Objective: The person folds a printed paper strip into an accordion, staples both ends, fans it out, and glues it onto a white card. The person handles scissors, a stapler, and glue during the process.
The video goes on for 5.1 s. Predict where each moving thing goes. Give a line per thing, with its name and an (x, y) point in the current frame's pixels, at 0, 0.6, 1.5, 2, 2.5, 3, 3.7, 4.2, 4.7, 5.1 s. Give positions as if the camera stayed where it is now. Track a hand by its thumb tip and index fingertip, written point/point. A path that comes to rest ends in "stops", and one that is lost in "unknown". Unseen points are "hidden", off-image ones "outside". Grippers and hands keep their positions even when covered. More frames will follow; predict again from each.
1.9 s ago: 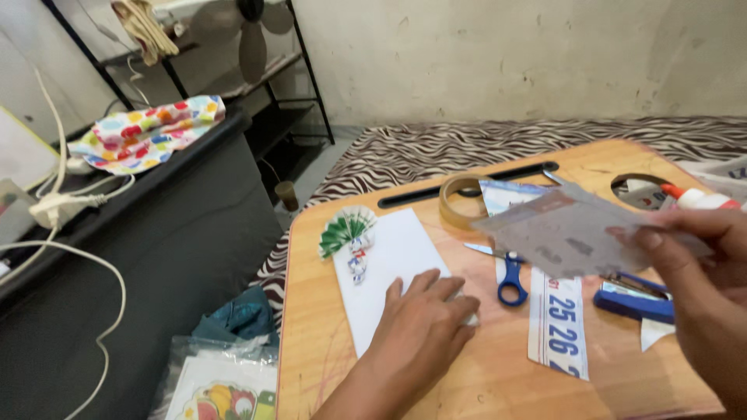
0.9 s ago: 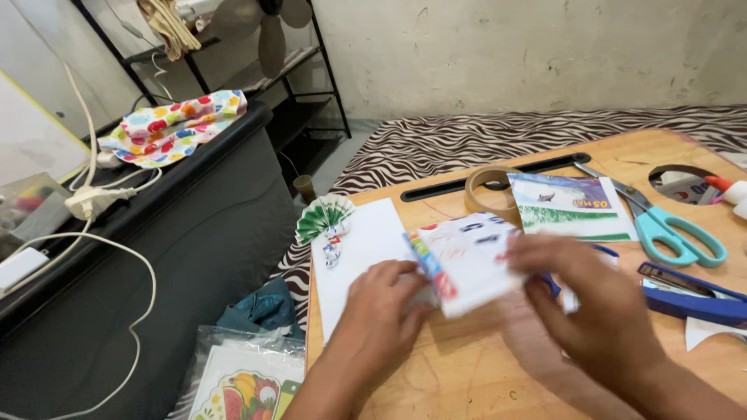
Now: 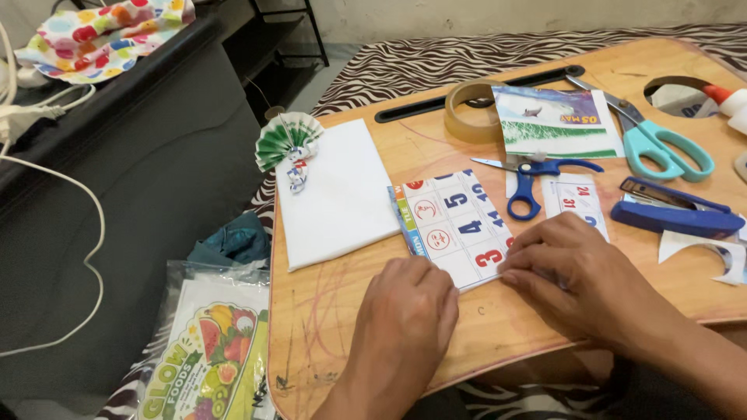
square of printed calendar paper: (453, 231) (451, 230) (450, 228) (455, 235) (485, 242) (511, 322) (493, 310) stops
left hand: (453, 294)/(443, 298) (454, 286)/(441, 289) (446, 292)/(459, 287) (435, 304)/(434, 306) (462, 255)/(452, 249) (459, 263)/(450, 262) (423, 257)/(431, 254) (426, 269)/(431, 271) (438, 289)/(449, 248) (420, 293)/(437, 250)
right hand: (511, 283)/(510, 270) (494, 268)/(514, 263) (528, 296)/(499, 268) (516, 292)/(534, 286) (526, 237)/(528, 229) (510, 248)/(506, 246) (501, 251)/(483, 240) (528, 278)/(484, 246) (530, 289)/(490, 243) (545, 280)/(518, 242)

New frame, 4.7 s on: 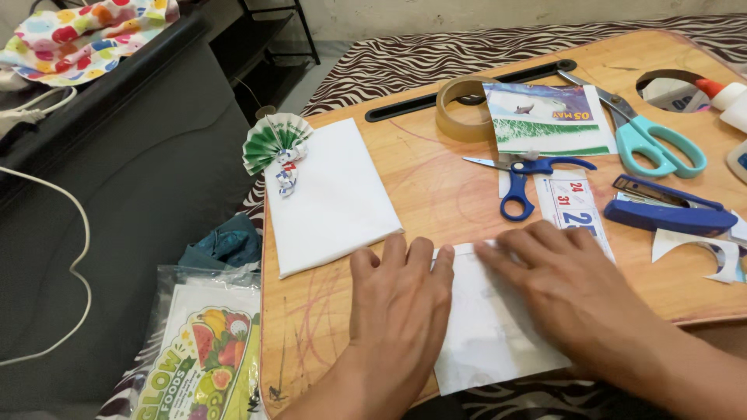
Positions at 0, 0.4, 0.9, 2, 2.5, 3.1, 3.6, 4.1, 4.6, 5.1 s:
square of printed calendar paper: (490, 315) (491, 315) (496, 324) (495, 312) (460, 253) (446, 231) (449, 234) (449, 239) (448, 235) (444, 231)
left hand: (432, 292)/(442, 249) (413, 297)/(429, 252) (417, 300)/(439, 261) (442, 263)/(436, 261) (428, 206)/(430, 200) (439, 293)/(440, 289) (441, 291)/(440, 288) (440, 291)/(419, 281) (423, 292)/(425, 270) (421, 294)/(461, 273)
right hand: (526, 288)/(485, 242) (541, 279)/(513, 240) (488, 258)/(484, 242) (481, 252)/(481, 240) (476, 205)/(473, 192) (498, 295)/(481, 265) (491, 279)/(493, 268) (490, 274)/(505, 261) (494, 270)/(516, 252) (497, 290)/(476, 264)

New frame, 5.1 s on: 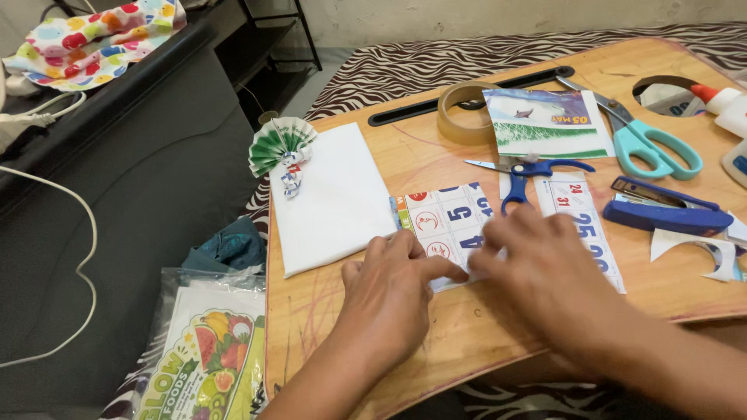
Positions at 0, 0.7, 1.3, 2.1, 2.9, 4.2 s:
square of printed calendar paper: (446, 233) (451, 236) (497, 299) (497, 320) (489, 325) (484, 321)
left hand: (424, 295)/(463, 274) (426, 297)/(425, 294) (469, 277)/(453, 277) (447, 275)/(432, 282) (422, 278)/(428, 279) (409, 313)/(417, 273)
right hand: (497, 291)/(477, 266) (511, 295)/(519, 292) (529, 268)/(530, 269) (483, 265)/(483, 261) (518, 288)/(484, 267) (528, 269)/(535, 260)

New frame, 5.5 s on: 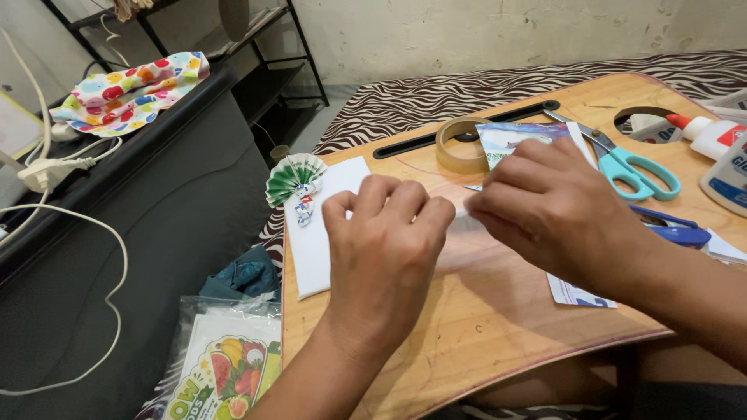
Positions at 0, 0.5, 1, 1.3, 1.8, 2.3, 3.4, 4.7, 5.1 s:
square of printed calendar paper: (462, 239) (467, 269) (469, 268) (469, 269) (474, 271) (479, 270) (472, 263) (492, 341) (498, 342)
left hand: (432, 231)/(437, 223) (450, 320)/(458, 313) (461, 301)/(447, 302) (461, 304)/(446, 305) (455, 309)/(451, 301) (448, 313)/(481, 310) (451, 307)/(449, 307) (446, 292)/(447, 296) (436, 306)/(434, 306)
right hand: (484, 222)/(489, 210) (492, 319)/(494, 307) (495, 301)/(511, 288) (499, 307)/(519, 294) (506, 306)/(530, 295) (532, 298)/(541, 276) (495, 318)/(488, 303) (494, 297)/(484, 292) (495, 296)/(488, 291)

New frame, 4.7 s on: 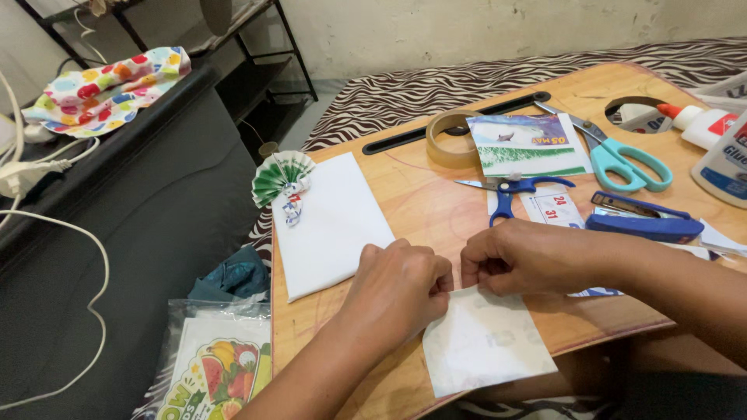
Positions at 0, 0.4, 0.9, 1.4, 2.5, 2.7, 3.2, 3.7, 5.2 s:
square of printed calendar paper: (483, 337) (489, 338) (483, 326) (486, 327) (484, 324) (482, 326) (481, 325) (486, 325) (457, 262)
left hand: (436, 289)/(437, 294) (426, 304)/(424, 304) (423, 302)/(428, 299) (427, 315)/(427, 311) (422, 333)/(431, 290) (422, 325)/(433, 291) (469, 308)/(456, 282) (458, 294)/(456, 290) (451, 298)/(446, 298)
right hand: (484, 292)/(474, 288) (485, 292)/(478, 287) (505, 295)/(499, 284) (534, 320)/(505, 299) (503, 289)/(494, 268) (489, 296)/(488, 278) (498, 299)/(505, 287) (498, 299)/(499, 284) (485, 300)/(480, 291)

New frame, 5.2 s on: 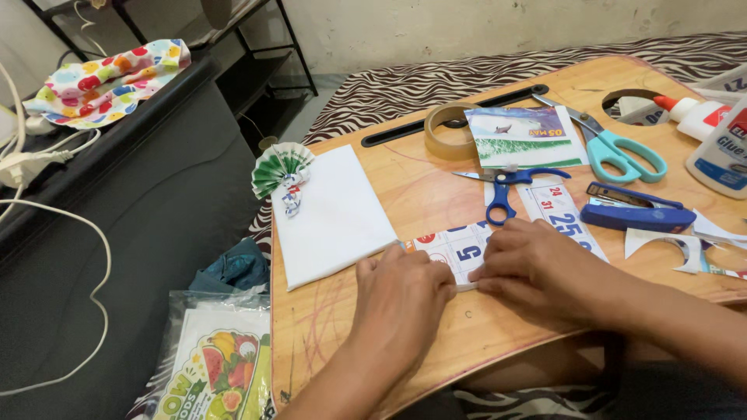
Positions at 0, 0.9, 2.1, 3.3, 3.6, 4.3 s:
square of printed calendar paper: (458, 254) (460, 260) (464, 259) (472, 308) stops
left hand: (451, 290)/(446, 290) (447, 290)/(426, 286) (440, 296)/(439, 297) (435, 282)/(437, 275) (427, 273)/(429, 276) (430, 295)/(437, 292)
right hand: (485, 292)/(481, 283) (481, 281)/(510, 268) (539, 307)/(503, 272) (481, 277)/(476, 277) (482, 277)/(477, 267) (513, 302)/(478, 276)

